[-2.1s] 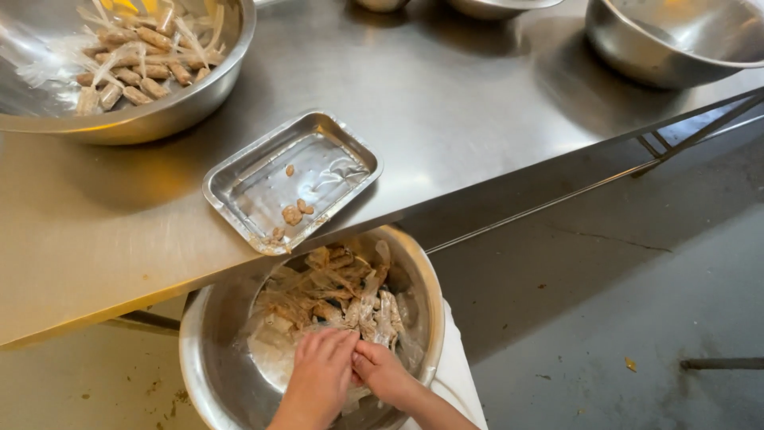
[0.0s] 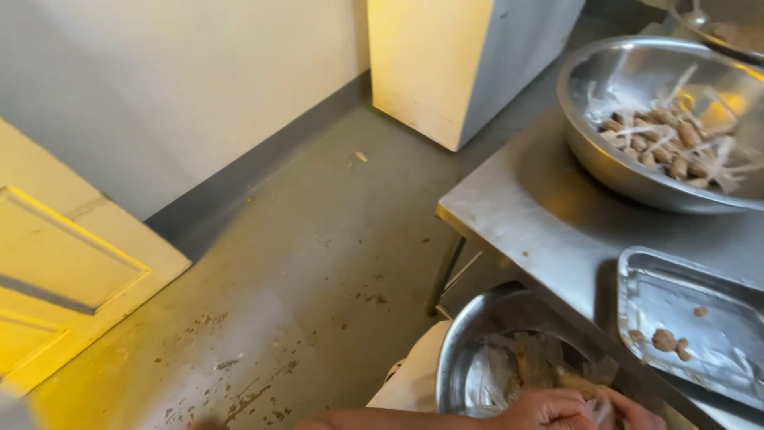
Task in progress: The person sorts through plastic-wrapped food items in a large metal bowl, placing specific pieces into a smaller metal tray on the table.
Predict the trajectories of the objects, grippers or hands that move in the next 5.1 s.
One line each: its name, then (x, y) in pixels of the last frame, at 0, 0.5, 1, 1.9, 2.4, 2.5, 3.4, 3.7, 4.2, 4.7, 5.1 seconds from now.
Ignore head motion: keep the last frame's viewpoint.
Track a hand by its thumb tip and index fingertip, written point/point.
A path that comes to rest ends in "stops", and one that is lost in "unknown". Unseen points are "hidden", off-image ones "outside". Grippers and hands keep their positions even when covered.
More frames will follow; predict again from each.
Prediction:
plastic-wrapped sausage: (600, 412) hidden hidden outside outside outside outside outside outside outside outside

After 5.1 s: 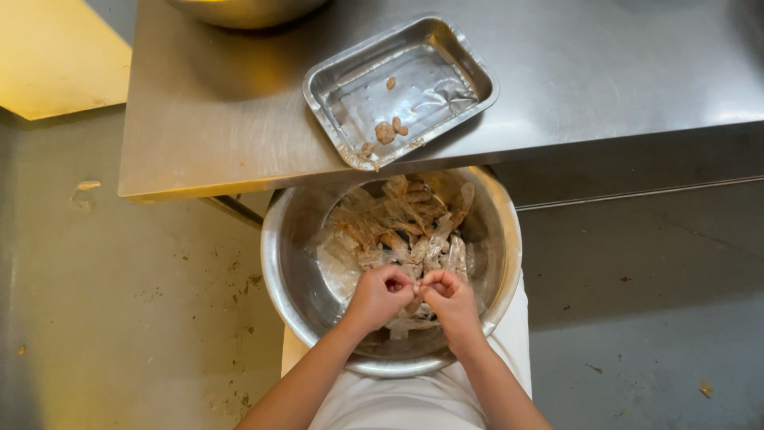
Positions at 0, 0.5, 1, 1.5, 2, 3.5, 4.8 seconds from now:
plastic-wrapped sausage: (415, 299) (398, 295) (412, 319) (439, 304) hidden hidden hidden
plastic-wrapped sausage: hidden hidden hidden hidden hidden (391, 313) (495, 270)
left hand: (413, 292)/(411, 289) (393, 287)/(397, 286) (402, 293)/(411, 301) (406, 313)/(413, 285) (319, 132)/(319, 92) (323, 206)/(331, 213) (348, 167)/(368, 130)
right hand: (419, 288)/(424, 281) (399, 291)/(391, 287) (405, 300)/(400, 311) (439, 287)/(428, 291) (405, 231)/(400, 226) (384, 289)/(373, 290) (484, 262)/(471, 268)

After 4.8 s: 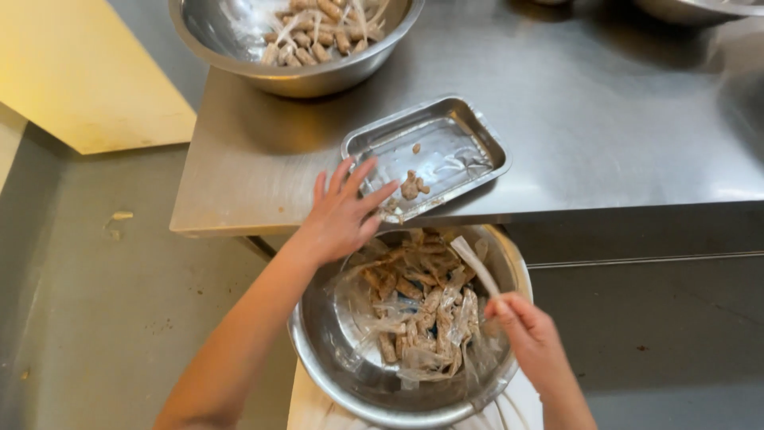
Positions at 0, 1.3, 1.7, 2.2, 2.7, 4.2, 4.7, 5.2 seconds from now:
plastic-wrapped sausage: (506, 320) (436, 330) (424, 340) (428, 352) (426, 348) (437, 359) (437, 349) (437, 340)
left hand: (376, 217)/(396, 186) (443, 337)/(441, 325) (428, 346)/(432, 343) (424, 346)/(430, 343) (420, 308)/(425, 303) unknown
right hand: (496, 312)/(484, 317) (453, 325)/(449, 324) (440, 336)/(435, 328) (432, 347)/(431, 345) (425, 318)/(414, 327) (432, 356)/(439, 374) unknown

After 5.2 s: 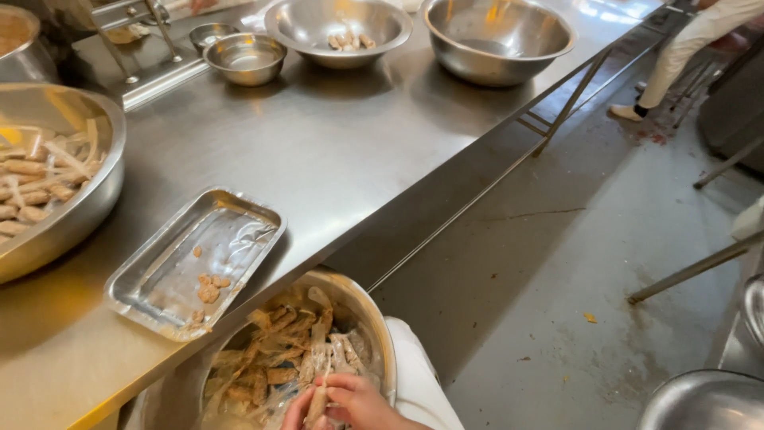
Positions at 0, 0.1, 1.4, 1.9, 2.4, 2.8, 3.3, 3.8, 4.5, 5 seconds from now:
plastic-wrapped sausage: hidden hidden (284, 389) (275, 393) outside (292, 424) outside (338, 395) (321, 388) (249, 367)
right hand: (325, 387)/(315, 384) (332, 396)/(324, 388) (290, 404)/(280, 379) (277, 388)/(260, 383) (275, 402)/(276, 415) (290, 411)/(294, 426) (310, 403)/(306, 424) (333, 384)/(334, 396) (306, 388)/(301, 384) (272, 349)/(272, 359)

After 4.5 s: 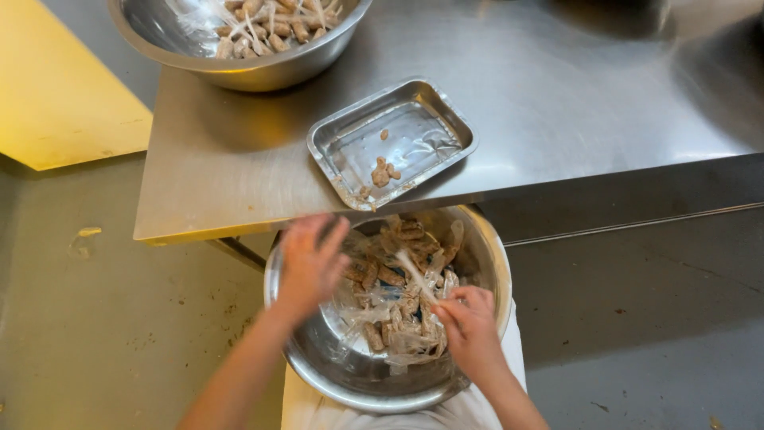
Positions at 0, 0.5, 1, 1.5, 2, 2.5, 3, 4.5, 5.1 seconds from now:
plastic-wrapped sausage: (446, 320) (399, 267) (414, 325) (417, 331) (412, 343) (416, 351) (422, 352) hidden hidden
left hand: (348, 256)/(344, 218) (401, 279)/(408, 302) (412, 309)/(413, 325) (411, 323)/(413, 324) (411, 334)/(415, 331) (405, 313)/(408, 318) (407, 341)/(422, 353) (378, 303)/(389, 277) (391, 313)/(398, 300)
right hand: (434, 312)/(430, 306) (425, 263)/(420, 271) (418, 314)/(418, 319) (421, 325)/(418, 322) (414, 332)/(418, 331) (407, 333)/(401, 346) (419, 346)/(422, 362) (419, 326)/(410, 329) (415, 321)/(414, 301)

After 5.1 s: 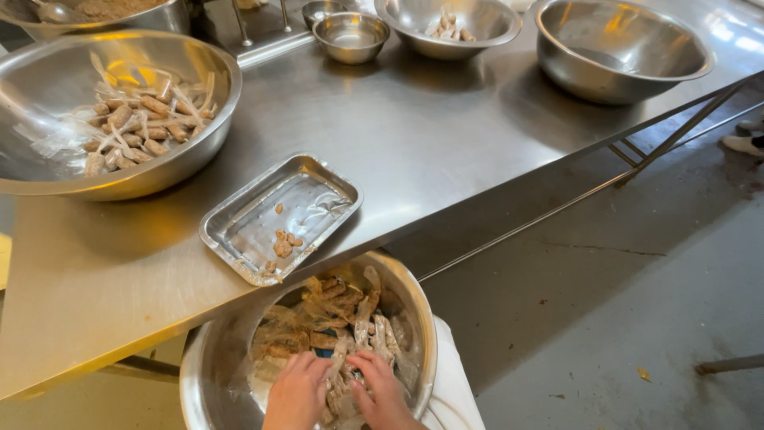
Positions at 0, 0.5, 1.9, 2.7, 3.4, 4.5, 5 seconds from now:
plastic-wrapped sausage: hidden (336, 364) (387, 386) (393, 375) (326, 349) (354, 389) (349, 389)
left hand: (327, 380)/(332, 364) (320, 313)/(335, 333) (378, 384)/(373, 382) (271, 318)/(286, 268) (331, 378)/(344, 397) (346, 392)/(346, 393) (346, 382)/(348, 376)
right hand: (351, 379)/(346, 360) (330, 344)/(322, 336) (383, 381)/(383, 392) (381, 369)/(372, 375) (349, 336)/(343, 338) (360, 382)/(358, 369) (349, 383)/(346, 378)

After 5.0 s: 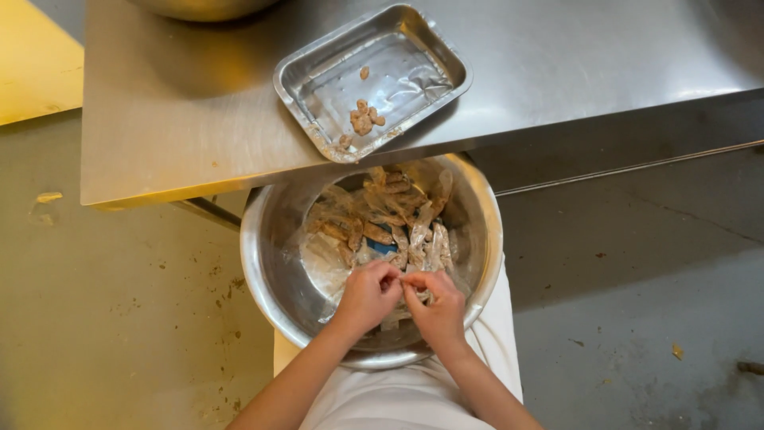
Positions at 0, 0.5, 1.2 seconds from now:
plastic-wrapped sausage: (402, 290) (421, 311) (417, 244)
left hand: (399, 283)/(403, 278) (411, 275)/(414, 287) (426, 250)/(431, 224)
right hand: (403, 285)/(402, 280) (412, 287)/(405, 299) (441, 252)/(427, 239)

